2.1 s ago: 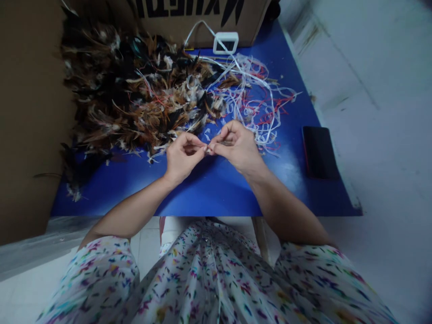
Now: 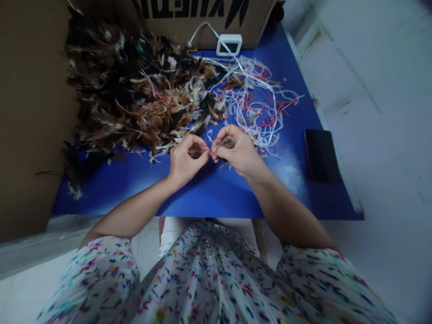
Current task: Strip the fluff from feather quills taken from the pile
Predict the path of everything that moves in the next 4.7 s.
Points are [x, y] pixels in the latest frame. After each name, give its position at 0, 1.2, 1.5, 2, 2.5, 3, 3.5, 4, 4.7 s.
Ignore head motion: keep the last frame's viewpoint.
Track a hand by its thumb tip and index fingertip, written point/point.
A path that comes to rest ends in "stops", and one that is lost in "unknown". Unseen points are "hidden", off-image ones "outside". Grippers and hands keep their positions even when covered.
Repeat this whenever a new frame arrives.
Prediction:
left hand: [209, 151]/[204, 148] [208, 150]/[206, 151] [207, 150]/[206, 152] [210, 149]/[204, 149] [213, 148]/[202, 147] [214, 147]/[200, 144] [211, 144]/[198, 143] [211, 144]/[198, 143] [213, 148]/[213, 150]
right hand: [212, 151]/[219, 138] [205, 151]/[211, 151] [209, 151]/[211, 152] [214, 149]/[214, 152] [215, 149]/[216, 151] [218, 149]/[219, 150] [222, 148]/[223, 151] [223, 148]/[224, 150] [216, 143]/[222, 144]

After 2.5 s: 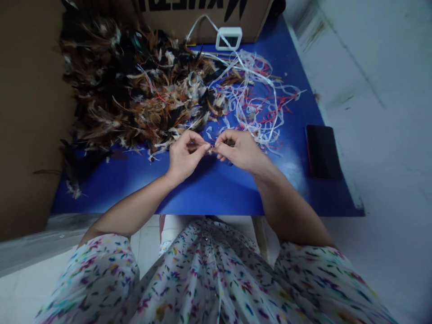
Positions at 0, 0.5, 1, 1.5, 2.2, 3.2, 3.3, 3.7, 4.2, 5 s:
brown feather: [219, 150] [223, 152] [225, 153] [226, 152] [226, 150] [198, 116] [197, 115] [204, 122] [218, 121] [63, 164]
left hand: [212, 145]/[201, 144] [213, 144]/[199, 142] [210, 141]/[197, 140] [210, 141]/[197, 140] [212, 145]/[213, 147] [203, 133]/[197, 136] [202, 131]/[195, 135] [206, 141]/[196, 142] [213, 145]/[201, 141] [74, 182]/[71, 181]
right hand: [214, 147]/[216, 149] [217, 146]/[219, 147] [221, 146]/[222, 148] [222, 145]/[223, 147] [216, 140]/[221, 141] [254, 107]/[262, 106] [257, 105]/[265, 106] [250, 116]/[255, 108] [242, 124]/[236, 115] [234, 129]/[230, 124]

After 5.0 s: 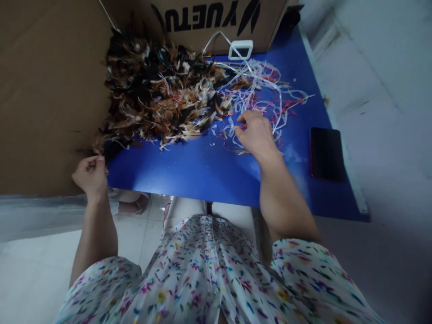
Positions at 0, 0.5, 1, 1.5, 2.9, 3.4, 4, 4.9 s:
tan feather: hidden hidden hidden hidden [213, 130] [215, 129] [220, 128] [223, 123]
left hand: [104, 159]/[102, 159] [107, 166]/[96, 166] [156, 140]/[162, 137] [177, 137]/[177, 138] [216, 122]/[204, 122] [214, 122]/[209, 126] [219, 132]/[213, 139] [221, 130]/[214, 139]
right hand: [237, 127]/[234, 122] [238, 128]/[235, 123] [238, 127]/[235, 124] [237, 129]/[234, 126] [209, 139]/[210, 135] [216, 129]/[219, 134] [216, 129]/[219, 129] [218, 124]/[224, 127]

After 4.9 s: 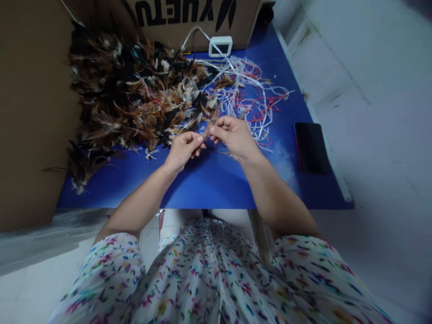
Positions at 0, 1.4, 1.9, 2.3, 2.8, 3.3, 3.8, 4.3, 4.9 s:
tan feather: [211, 127] [209, 128] [179, 104] [151, 93] [160, 98] [182, 106] [194, 121] stops
left hand: [210, 135]/[203, 143] [210, 135]/[203, 146] [181, 111]/[180, 123] [155, 102]/[161, 115] [163, 104]/[167, 116] [184, 115]/[181, 125] [197, 127]/[192, 133] [193, 126]/[191, 131] [195, 123]/[191, 131]
right hand: [206, 128]/[213, 130] [205, 133]/[210, 135] [218, 126]/[216, 126] [203, 138]/[197, 135] [192, 135]/[190, 137] [205, 122]/[206, 125] [208, 117]/[215, 122] [210, 121]/[215, 121] [193, 122]/[199, 126]

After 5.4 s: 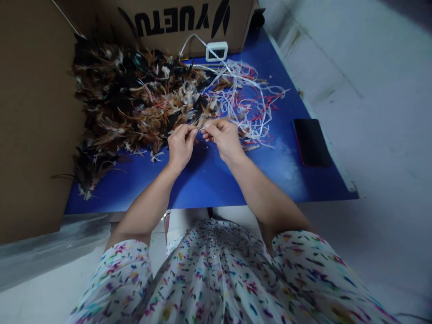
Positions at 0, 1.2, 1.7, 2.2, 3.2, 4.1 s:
tan feather: [202, 121] [202, 122] [158, 91] [157, 92] [213, 138] [209, 140]
golden-brown feather: [209, 123] [210, 124] [168, 86] [167, 86] [216, 139] [212, 141]
dark brown feather: hidden hidden hidden hidden [221, 122] [210, 136]
left hand: [197, 128]/[197, 135] [195, 129]/[195, 132] [154, 108]/[160, 115] [154, 108]/[161, 111] [200, 135]/[198, 142] [195, 140]/[197, 146]
right hand: [203, 122]/[205, 128] [201, 125]/[203, 128] [197, 140]/[188, 141] [186, 150]/[176, 150] [215, 118]/[210, 123] [202, 135]/[201, 137]

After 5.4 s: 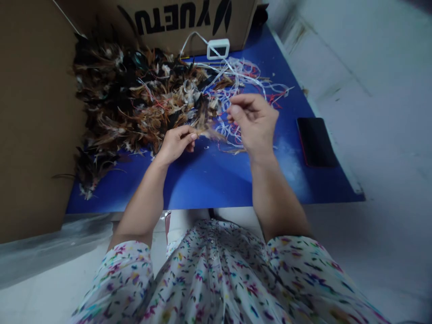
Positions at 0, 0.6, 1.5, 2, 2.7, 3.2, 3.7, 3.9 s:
tan feather: [206, 129] [144, 87] [123, 81] [153, 91] [154, 94] [158, 97] [158, 96] [153, 95]
golden-brown feather: [212, 134] [159, 88] [129, 64] [162, 80] [160, 83] [166, 87] [166, 86] [161, 84]
dark brown feather: [203, 113] [143, 72] [117, 65] [149, 82] [150, 85] [155, 91] [155, 90] [150, 87]
black feather: hidden hidden [173, 141] [195, 114] [201, 103] [201, 103] hidden hidden
left hand: [201, 134]/[195, 140] [153, 103]/[159, 114] [131, 98]/[147, 104] [158, 103]/[173, 108] [157, 101]/[165, 113] [163, 104]/[164, 117] [161, 103]/[164, 116] [156, 101]/[161, 114]
right hand: [231, 107]/[226, 102] [203, 132]/[197, 131] [180, 147]/[171, 145] [206, 116]/[208, 113] [214, 118]/[216, 104] [183, 155]/[180, 146] [195, 138]/[196, 124] [198, 136]/[196, 123]

